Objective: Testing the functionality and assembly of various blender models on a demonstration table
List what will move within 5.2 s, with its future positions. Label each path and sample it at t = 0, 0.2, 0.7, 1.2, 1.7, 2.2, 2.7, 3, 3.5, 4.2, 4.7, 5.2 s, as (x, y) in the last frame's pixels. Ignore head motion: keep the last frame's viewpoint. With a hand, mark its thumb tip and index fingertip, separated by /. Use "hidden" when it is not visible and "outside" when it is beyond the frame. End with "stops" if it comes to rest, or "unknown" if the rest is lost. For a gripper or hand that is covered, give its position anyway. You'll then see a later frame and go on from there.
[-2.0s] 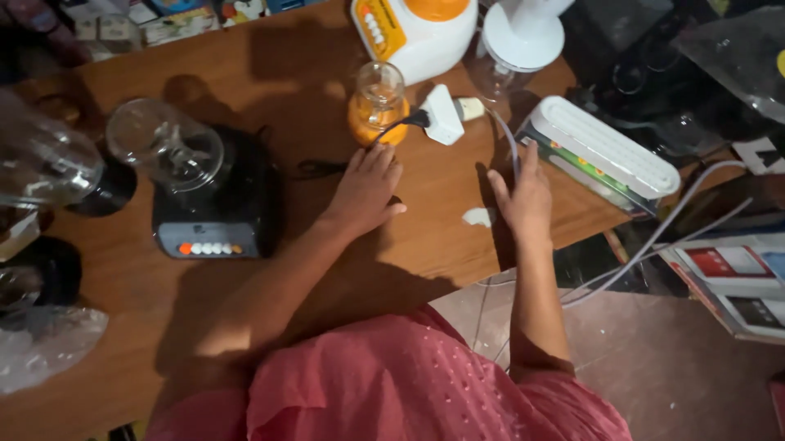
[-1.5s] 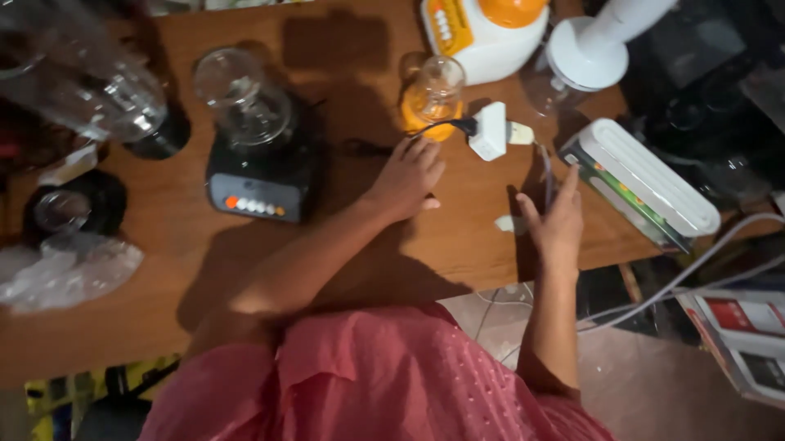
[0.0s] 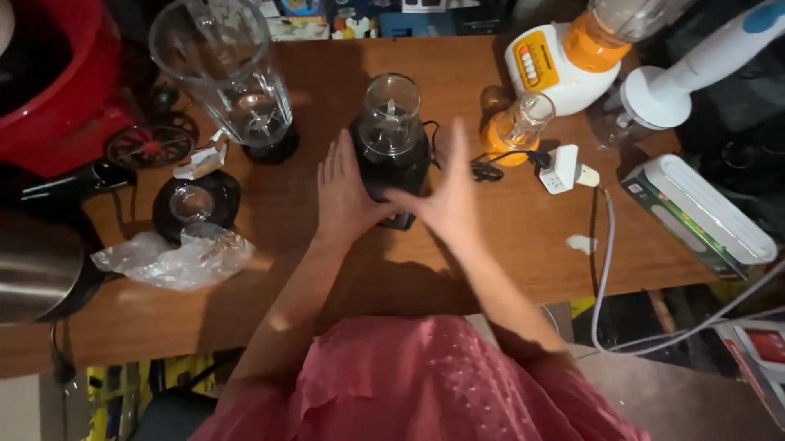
small clear grinder cup with black base: (391, 120) (391, 120) (388, 128) (403, 119) (455, 135) (476, 163) (490, 167) (477, 171) (327, 215) (268, 210) (261, 208) (261, 208)
large clear blender jar: (231, 76) (231, 76) (231, 76) (231, 76) (231, 76) (231, 76) (231, 76) (231, 76) (231, 76) (231, 76) (231, 76) (249, 78)
left hand: (401, 208)/(342, 131) (399, 214)/(341, 131) (391, 216)/(342, 139) (390, 212)/(343, 140) (406, 237)/(360, 125) (445, 255)/(413, 145) (384, 203)/(384, 223) (407, 193)/(409, 193) (350, 267)/(294, 178) (288, 224)/(237, 187) (277, 196)/(180, 145) (252, 130)/(175, 51)
right hand: (385, 195)/(467, 115) (350, 180)/(443, 101) (355, 173)/(434, 91) (376, 171)/(433, 81) (475, 187)/(438, 104) (546, 195)/(441, 143) (554, 196)/(453, 154) (533, 209)/(447, 155) (318, 280)/(322, 191) (277, 250)/(280, 180) (291, 219)/(294, 131) (250, 127)/(266, 37)

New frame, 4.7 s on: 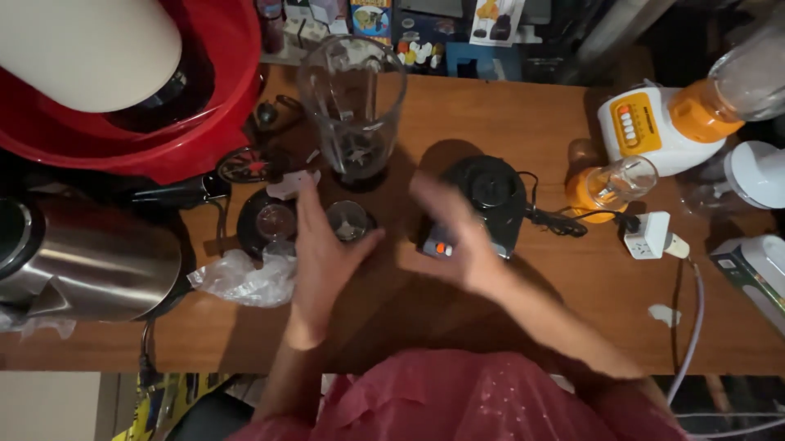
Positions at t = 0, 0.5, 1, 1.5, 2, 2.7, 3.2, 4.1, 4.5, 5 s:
large clear blender jar: (353, 110) (355, 106) (431, 69) (576, 146) (562, 154) (555, 153) (554, 158) (539, 149) (548, 147) (549, 145)
left hand: (382, 231)/(303, 172) (364, 162)/(307, 78) (445, 148)/(376, 19) (554, 203)/(537, 117) (543, 210)/(550, 87) (529, 205)/(515, 131) (524, 202)/(532, 125) (505, 187)/(513, 106) (529, 205)/(511, 111) (554, 211)/(501, 118)
right hand: (403, 261)/(420, 174) (364, 159)/(390, 72) (432, 142)/(516, 2) (589, 191)/(671, 100) (567, 200)/(652, 112) (562, 194)/(647, 108) (555, 195)/(622, 127) (508, 211)/(620, 117) (518, 211)/(617, 112) (527, 206)/(598, 107)

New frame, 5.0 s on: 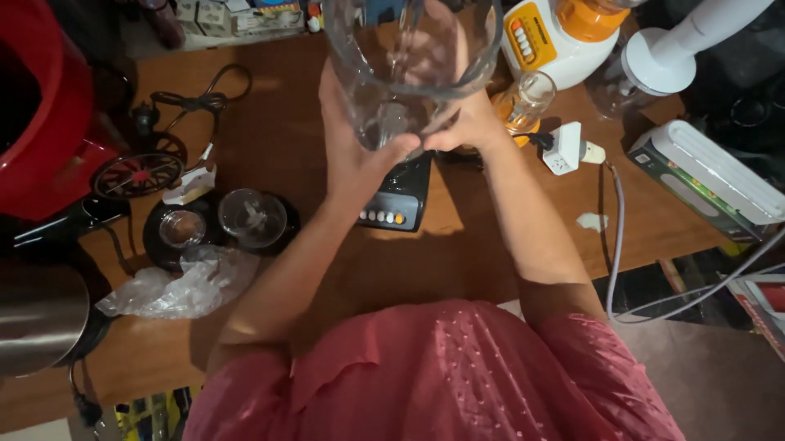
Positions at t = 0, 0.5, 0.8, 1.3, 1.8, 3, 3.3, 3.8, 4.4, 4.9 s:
large clear blender jar: (407, 71) (392, 67) (393, 72) (404, 74) (407, 75) (394, 63) (384, 71) (375, 81) (389, 65) (389, 65)
crumpled clear plastic bag: (182, 285) (182, 285) (182, 285) (182, 285) (182, 285) (182, 285) (182, 285) (182, 285) (201, 293) (248, 303)
left hand: (414, 139)/(338, 52) (388, 130)/(334, 50) (405, 194)/(321, 110) (393, 220)/(334, 143) (396, 214)/(333, 142) (396, 215)/(334, 142) (401, 205)/(344, 139) (398, 197)/(343, 144) (245, 313)/(204, 279) (260, 321)/(206, 267)
right hand: (417, 143)/(452, 17) (402, 139)/(440, 14) (394, 167)/(430, 43) (382, 166)/(399, 102) (374, 153)/(392, 105) (399, 166)/(519, 12) (403, 127)/(447, 77) (372, 101)/(446, 83) (309, 304)/(307, 293) (273, 306)/(264, 303)

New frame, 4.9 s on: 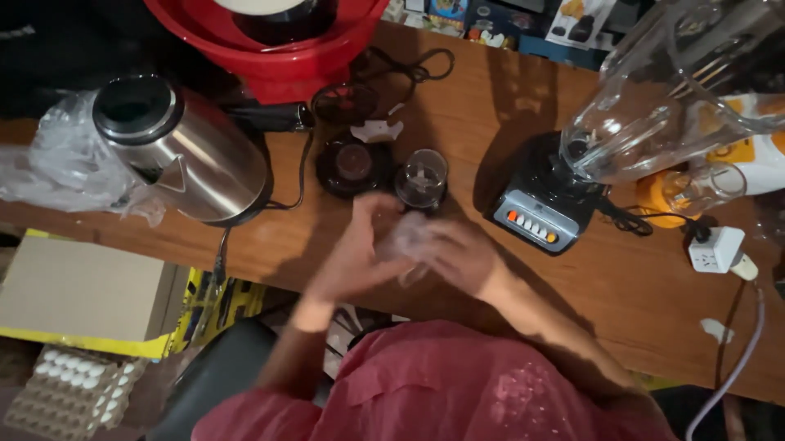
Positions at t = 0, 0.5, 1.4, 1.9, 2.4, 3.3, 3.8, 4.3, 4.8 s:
black blender lid with clear cap: (353, 163) (353, 163) (353, 163) (353, 163) (353, 163) (361, 159) (356, 150) (554, 70) outside
crumpled clear plastic bag: (408, 243) (548, 261) (723, 288) (749, 262) outside (668, 129) stops
small white cardboard piece: (377, 131) (384, 129) (716, 73) (608, 145) stops
left hand: (414, 262)/(394, 197) (388, 137)/(379, 140) (732, 76)/(719, 89) (743, 86)/(676, 93) outside (389, 190)/(378, 146) (374, 186)/(344, 129) (549, 173)/outside (752, 150)/outside
right hand: (417, 257)/(414, 250) (561, 302)/(568, 273) (735, 315)/(739, 309) (764, 302)/(764, 288) outside outside/(764, 25) outside outside outside

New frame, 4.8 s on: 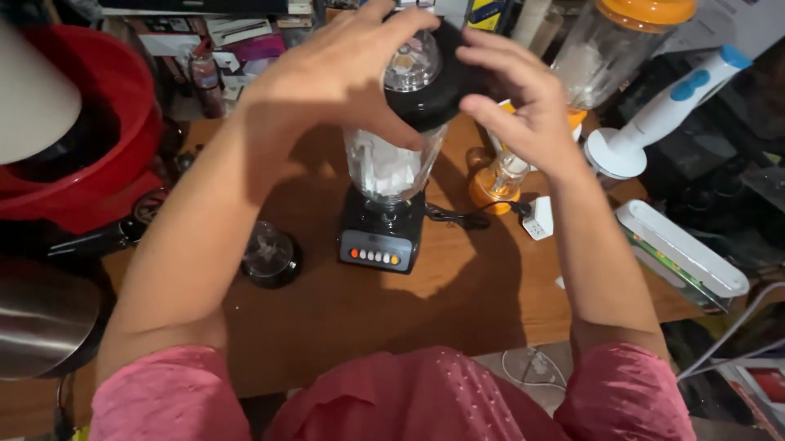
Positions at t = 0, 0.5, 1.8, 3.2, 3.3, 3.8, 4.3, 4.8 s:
black blender lid with clear cap: (415, 71) (412, 75) (412, 78) (403, 79) (402, 75) (393, 82) (398, 83) (424, 52)
left hand: (417, 154)/(435, 15) (402, 151)/(426, 29) (404, 146)/(433, 42) (389, 143)/outside (379, 146)/outside (395, 157)/(356, 37) (395, 160)/(355, 51) (394, 168)/(319, 34)
right hand: (462, 100)/(460, 53) (459, 107)/(458, 65) (467, 113)/(467, 94) (459, 126)/(478, 76) (454, 138)/(481, 58) (386, 156)/(336, 27) (389, 145)/(341, 44) (348, 76)/(411, 21)

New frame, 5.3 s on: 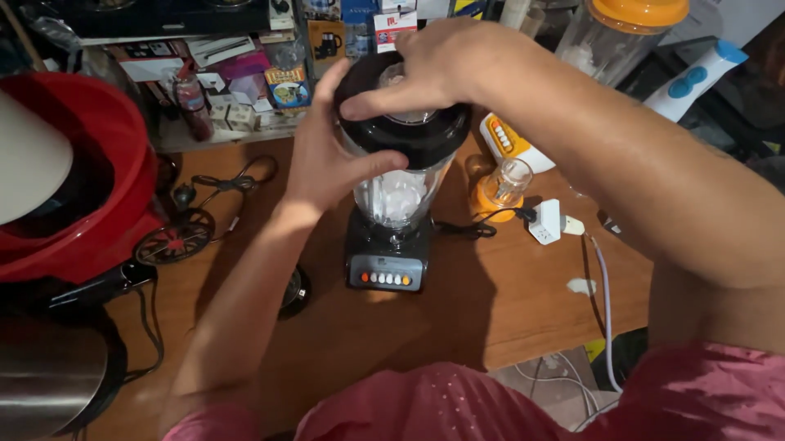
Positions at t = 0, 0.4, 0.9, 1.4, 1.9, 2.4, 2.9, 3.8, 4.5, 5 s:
small clear grinder cup with black base: (294, 290) (294, 290) (294, 290) (294, 290) (294, 290) (294, 290) (294, 290) (270, 278) (223, 294) (256, 277)
left hand: (402, 159)/(347, 61) (400, 150)/(357, 56) (395, 147)/(363, 73) (390, 149)/(351, 66) (392, 159)/(354, 66) (411, 177)/(341, 77) (391, 172)/(325, 90) (305, 295)/(237, 264) (254, 306)/(206, 293) (341, 307)/(347, 300)
right hand: (340, 113)/(412, 75) (352, 109)/(423, 75) (362, 127)/(347, 59) (362, 112)/(356, 54) (387, 85)/(374, 26) (465, 119)/(449, 64) (449, 161)/(458, 99) (406, 290)/(425, 204) (417, 286)/(432, 210) (511, 257)/(548, 195)

